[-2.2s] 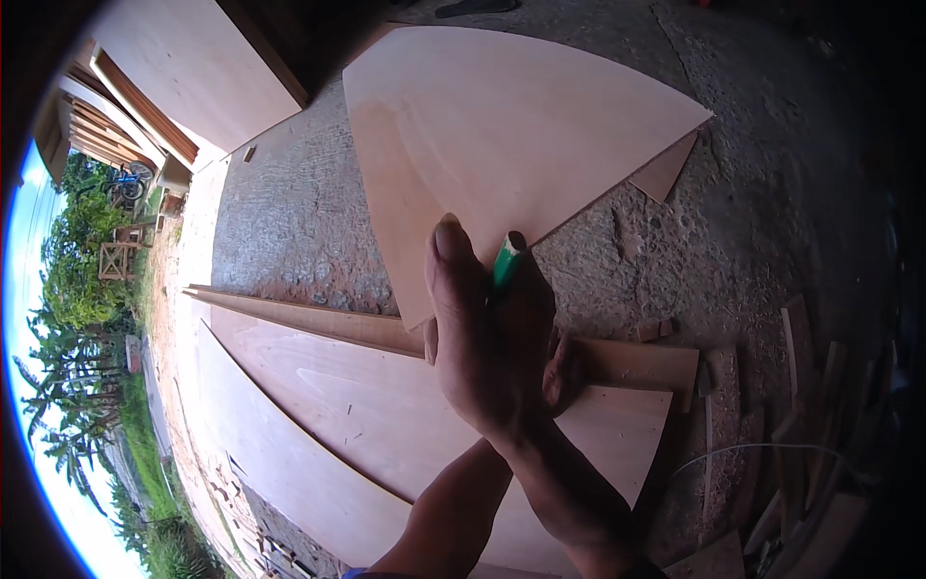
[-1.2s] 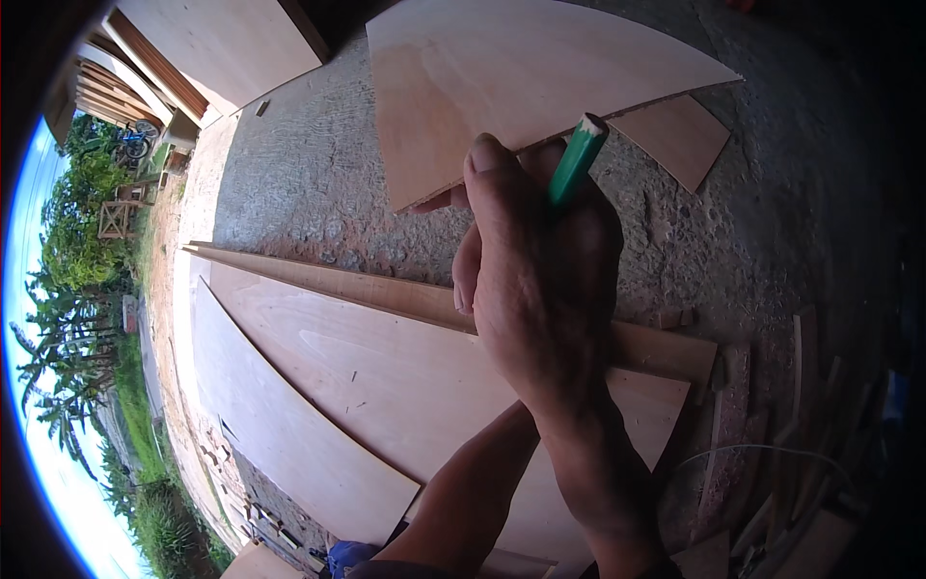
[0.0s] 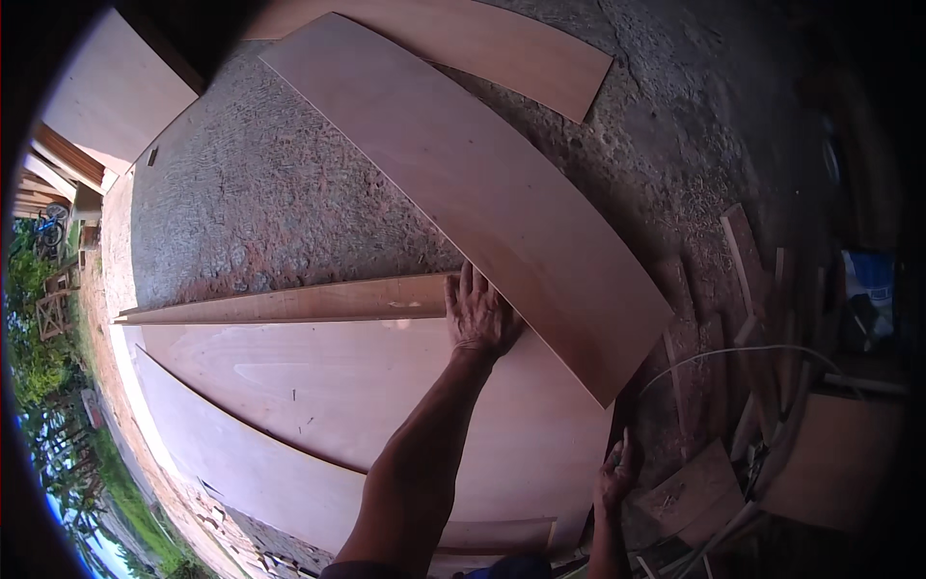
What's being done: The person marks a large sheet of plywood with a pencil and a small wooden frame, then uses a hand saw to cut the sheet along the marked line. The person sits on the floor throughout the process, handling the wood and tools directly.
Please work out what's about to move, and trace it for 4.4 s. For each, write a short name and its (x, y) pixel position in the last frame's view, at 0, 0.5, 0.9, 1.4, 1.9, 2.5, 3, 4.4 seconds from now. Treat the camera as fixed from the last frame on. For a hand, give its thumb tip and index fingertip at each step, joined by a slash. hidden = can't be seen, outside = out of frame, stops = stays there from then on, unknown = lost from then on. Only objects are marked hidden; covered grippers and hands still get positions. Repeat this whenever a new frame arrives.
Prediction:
long narrow plywood strip: (463, 181) (463, 181) (530, 204) (501, 252) (430, 424) (247, 502) (266, 492) (290, 443)
green carpenter pencil: (589, 453) (604, 483) (594, 471) (606, 451) (653, 406) hidden hidden (454, 484)
left hand: (521, 304)/(495, 260) (515, 285)/(498, 249) (505, 265)/(489, 246) (471, 305)/(469, 302) (414, 465)/(426, 460) (311, 552)/(315, 540) (347, 528)/(331, 527) (273, 498)/(256, 485)
right hand: (619, 437)/(626, 423) (609, 468)/(601, 479) (589, 464)/(592, 460) (599, 445)/(601, 445) (634, 403)/(643, 401) (565, 430)/(575, 418) (402, 506)/(405, 492) (433, 484)/(437, 467)

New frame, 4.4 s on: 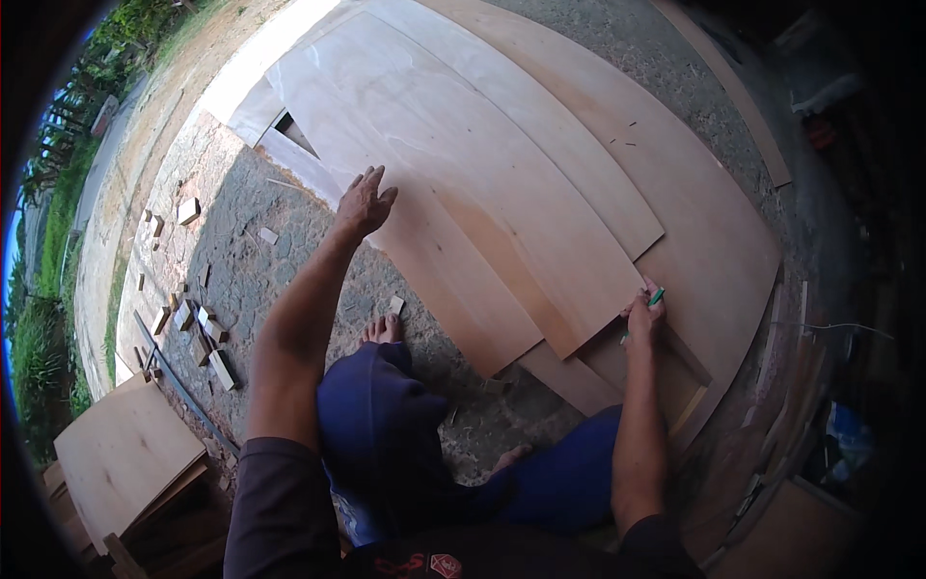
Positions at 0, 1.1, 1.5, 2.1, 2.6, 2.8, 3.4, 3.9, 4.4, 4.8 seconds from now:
long narrow plywood strip: (475, 171) (489, 139) (500, 139) (506, 137) (507, 138) (506, 138) (476, 104) (475, 104) (489, 121) (482, 117)
green carpenter pencil: (654, 300) (614, 313) (631, 310) (621, 316) (619, 315) (618, 314) (625, 321) (625, 324) hidden hidden
left hand: (395, 189)/(381, 165) (429, 142)/(409, 113) (424, 146)/(422, 121) (425, 146)/(425, 119) unknown
right hand: (637, 289)/(643, 280) (599, 298)/(601, 303) (616, 294)/(620, 298) (601, 297)/(602, 302) (600, 298)/(599, 304) (600, 297)/(600, 304) (612, 307)/(614, 309) (614, 308)/(616, 311) (610, 314)/(614, 317) (608, 313)/(612, 318)

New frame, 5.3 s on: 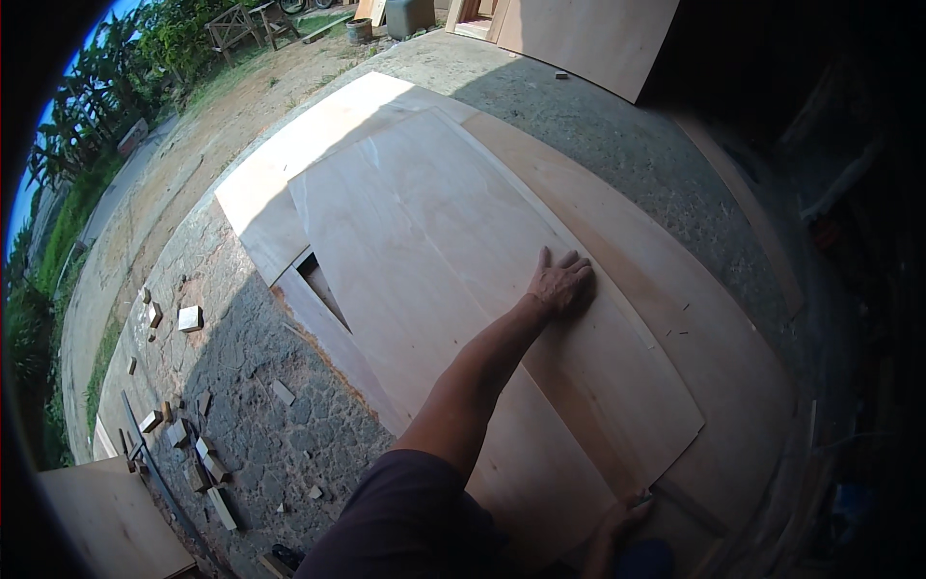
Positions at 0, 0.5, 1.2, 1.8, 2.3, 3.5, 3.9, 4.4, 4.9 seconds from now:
long narrow plywood strip: (528, 287) (529, 287) (526, 288) (548, 317) (547, 314) (496, 239) stops
green carpenter pencil: hidden hidden hidden (635, 496) (641, 490) (635, 389) (401, 146) (366, 139) (368, 146)
left hand: (581, 289)/(590, 267) (580, 289)/(590, 267) (586, 294)/(588, 263) (497, 299)/(484, 263) (497, 298)/(484, 263) (461, 234)/(458, 219) (458, 231)/(459, 210) stops
right hand: (641, 492)/(642, 490) (640, 494)/(643, 492) (641, 493)/(643, 491) (632, 486)/(630, 488) (632, 481)/(631, 482) (658, 365)/(661, 366) (413, 144)/(414, 143) (377, 135)/(375, 135) (381, 147)/(384, 145)

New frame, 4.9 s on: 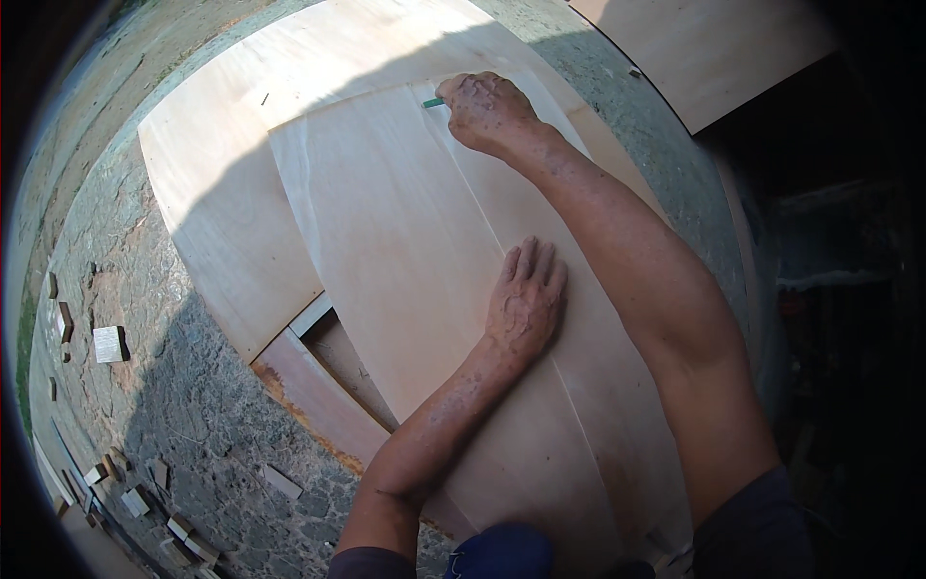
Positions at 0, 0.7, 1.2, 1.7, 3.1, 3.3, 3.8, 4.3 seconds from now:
green carpenter pencil: (435, 103) (646, 378) (506, 268) (515, 270) (615, 490) (597, 489) (608, 515) (625, 549)
left hand: (555, 296)/(557, 261) (561, 312)/(550, 254) (559, 286)/(561, 234) (555, 327)/(557, 228) (582, 444)/(600, 361) stops
right hand: (464, 114)/(462, 110) (655, 402)/(656, 371) (505, 322)/(508, 295) (509, 331)/(522, 294) (612, 513)/(621, 501) (592, 512)/(598, 498) (601, 537)/(607, 522) (627, 568)/(628, 557)

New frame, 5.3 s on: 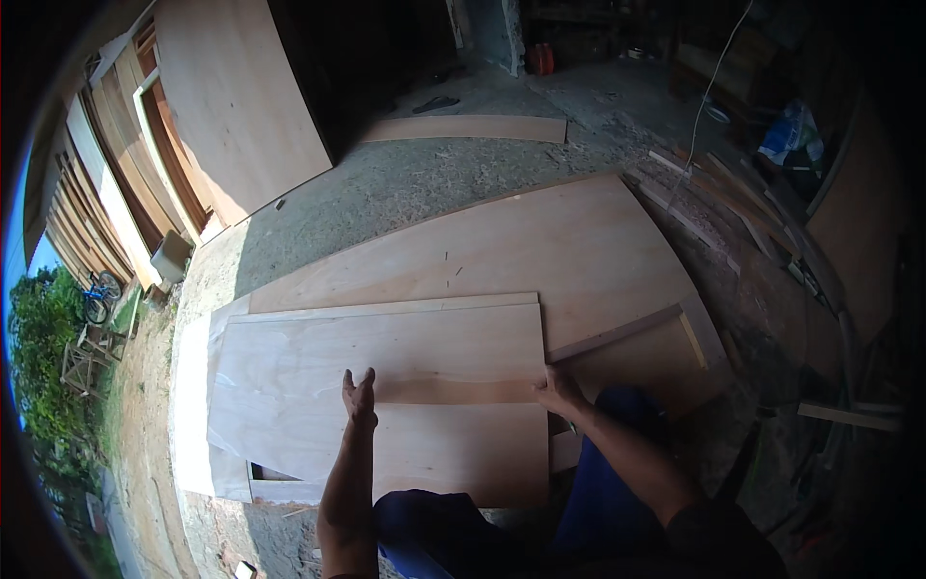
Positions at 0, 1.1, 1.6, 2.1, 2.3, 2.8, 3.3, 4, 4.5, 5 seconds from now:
long narrow plywood strip: (376, 359) (376, 324) (376, 344) (458, 212) (464, 152) stops
wide plywood sheet: (398, 431) (398, 431) (398, 431) (398, 431) (398, 431) (371, 400) (340, 425) (359, 496) (366, 495) (366, 495)
green carpenter pencil: (573, 427) hidden (535, 380) (547, 387) (567, 263) (562, 342) (549, 435) (568, 441) (564, 318) (555, 290)
left hand: (371, 369)/(350, 372) (377, 379)/(378, 383) (387, 382)/(379, 372) (395, 333)/(394, 315) (368, 406)/(355, 392) (406, 497)/(404, 497) (375, 508)/(375, 493) (434, 573)/(432, 563) outside/(433, 569) outside
right hand: (535, 383)/(541, 376) (516, 288)/(531, 275) (509, 333)/(511, 325) (542, 301)/(538, 302) (570, 205)/(571, 218) (549, 348)/(561, 342) (507, 383)/(506, 379) (517, 426)/(523, 422) (574, 293)/(574, 289) (647, 328)/(640, 322)

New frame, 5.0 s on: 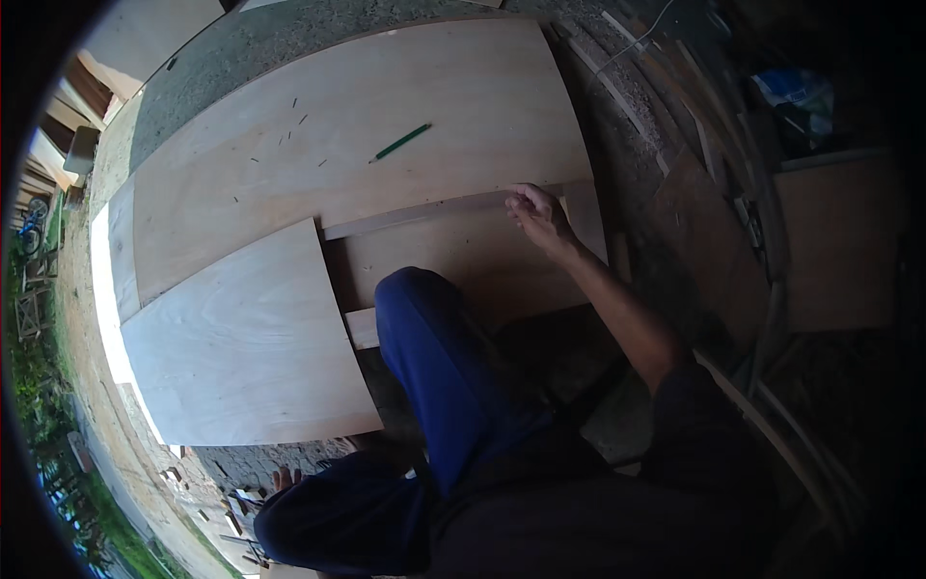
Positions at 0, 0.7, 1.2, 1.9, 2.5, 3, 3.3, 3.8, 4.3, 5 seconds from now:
wide plywood sheet: (253, 355) (253, 355) (253, 355) (253, 355) (253, 355) (229, 354) (237, 357) (265, 366) (259, 363) (255, 365)
hand saw with wooden handle: hidden (607, 381) (656, 328) (286, 165) (180, 370) (230, 321) (245, 320) (224, 345) (185, 392) (168, 401)
left hand: (306, 454)/(307, 445) (293, 470)/(295, 461) (265, 481)/(263, 471) (418, 381)/(416, 349) (209, 400)/(253, 378) (267, 423)/(271, 427) (278, 418)/(271, 414) (320, 435)/(310, 427) (286, 435)/(288, 423) (278, 430)/(282, 423)
right hand: (515, 202)/(512, 192) (552, 416)/(552, 408) (597, 375)/(603, 367) (276, 335)/(267, 329) (270, 406)/(236, 369) (252, 337)/(247, 303) (278, 355)/(271, 317) (263, 380)/(248, 340) (211, 407)/(197, 377) (187, 398)/(173, 385)

